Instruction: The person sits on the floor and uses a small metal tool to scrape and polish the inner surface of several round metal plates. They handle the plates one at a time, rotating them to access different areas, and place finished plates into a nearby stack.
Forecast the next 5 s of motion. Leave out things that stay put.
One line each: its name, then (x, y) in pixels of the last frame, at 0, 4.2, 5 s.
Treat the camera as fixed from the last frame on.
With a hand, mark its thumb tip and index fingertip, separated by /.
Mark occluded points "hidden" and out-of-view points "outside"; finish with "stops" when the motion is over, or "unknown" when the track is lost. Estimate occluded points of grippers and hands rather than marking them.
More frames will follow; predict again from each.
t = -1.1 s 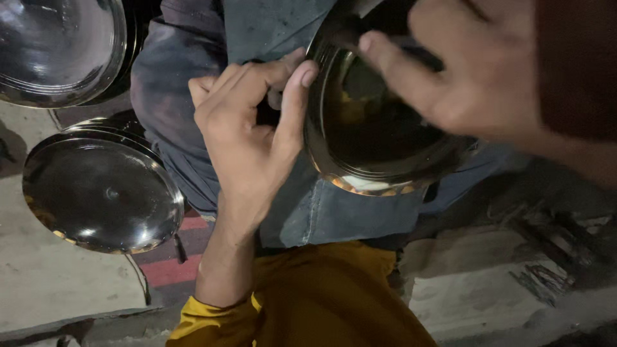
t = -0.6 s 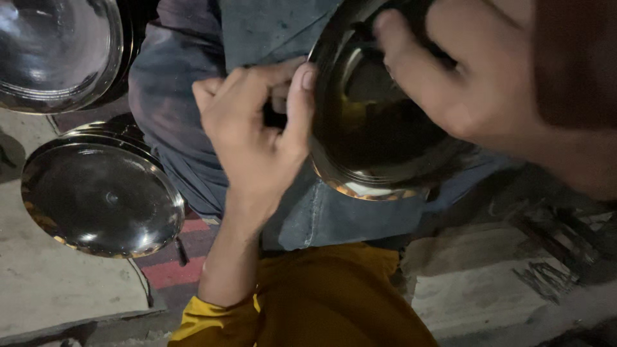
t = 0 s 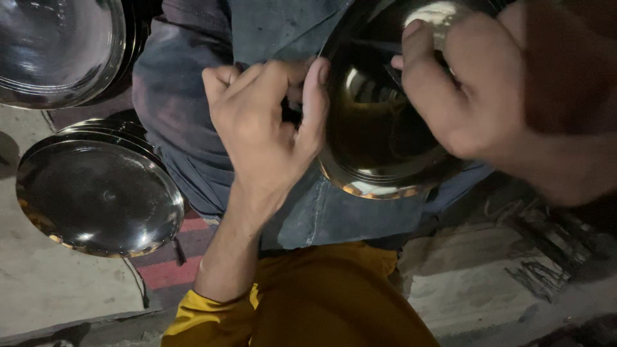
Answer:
round polished metal plate: (407, 89) (419, 96) (401, 90)
metal divider tool: (410, 60) (459, 95) (548, 119)
left hand: (322, 64)/(312, 78) (352, 129)/(325, 153) (356, 79)/(347, 44)
right hand: (413, 46)/(417, 29) (514, 48)/(526, 42) (590, 94)/(586, 80)

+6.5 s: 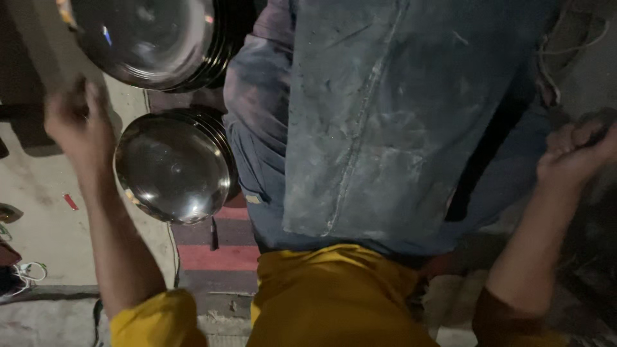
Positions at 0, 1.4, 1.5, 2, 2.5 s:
round polished metal plate: (172, 169) (469, 73) (450, 81) (462, 83) (459, 83)
metal divider tool: (593, 137) outside (581, 156) (533, 128) (536, 125)
left hand: (92, 80)/(81, 70) (371, 43)/(369, 16) (367, 68)/(349, 20) (424, 120)/(389, 2) (423, 118)/(393, 4)
right hand: outside/(590, 128) (550, 176)/outside (517, 165)/(616, 107) (492, 145)/(568, 83) (493, 143)/(567, 77)

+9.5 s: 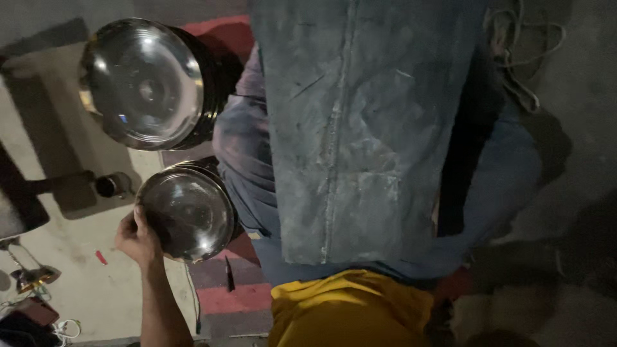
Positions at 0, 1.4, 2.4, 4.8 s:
round polished metal plate: (185, 214) (402, 108) (407, 108) (385, 128)
metal divider tool: hidden (510, 151) (472, 135) hidden
left hand: (136, 197)/(137, 199) (371, 130)/(330, 62) (386, 145)/(332, 69) (306, 160)/(294, 180)
right hand: (455, 274)/(462, 247) (472, 172)/(543, 118) (438, 152)/(480, 90) unknown

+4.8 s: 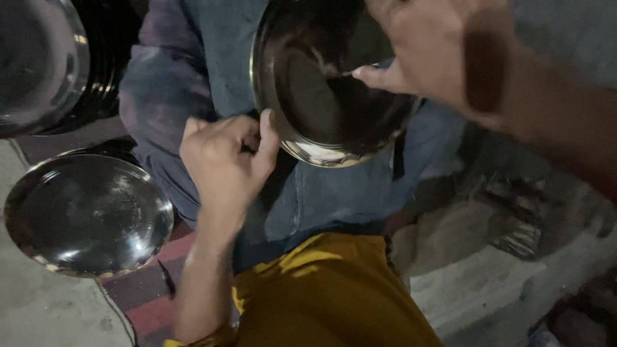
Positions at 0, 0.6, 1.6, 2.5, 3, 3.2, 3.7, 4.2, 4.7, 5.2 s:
round polished metal plate: (339, 69) (332, 82) (336, 75) (304, 74) outside outside (9, 53) stops
round polished metal plate: (89, 215) (89, 215) (89, 215) (89, 215) (89, 215) (89, 215) (99, 206) (122, 228) (356, 63) (354, 62)
metal divider tool: hidden hidden hidden (456, 82) (444, 79) (447, 76) (446, 74) (464, 87) (496, 81) (416, 91)
left hand: (264, 111)/(251, 138) (266, 122)/(253, 147) (276, 128)/(254, 90) (209, 148)/(193, 117) outside outside (17, 235)/(11, 241) outside (279, 36)/(265, 6) (334, 99)/(280, 10)

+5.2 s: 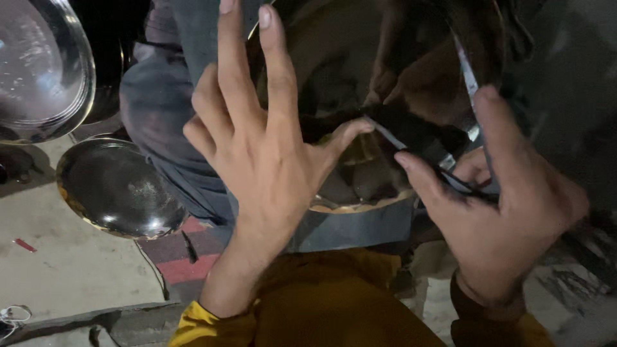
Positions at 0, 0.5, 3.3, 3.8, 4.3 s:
round polished metal plate: (376, 92) (381, 88) hidden (354, 100) (355, 100)
metal divider tool: (451, 149) (451, 145) (365, 112) stops
right hand: (411, 159)/(483, 96) (412, 158)/(478, 94) (380, 115)/(349, 24) (375, 119)/(342, 8) (381, 123)/outside

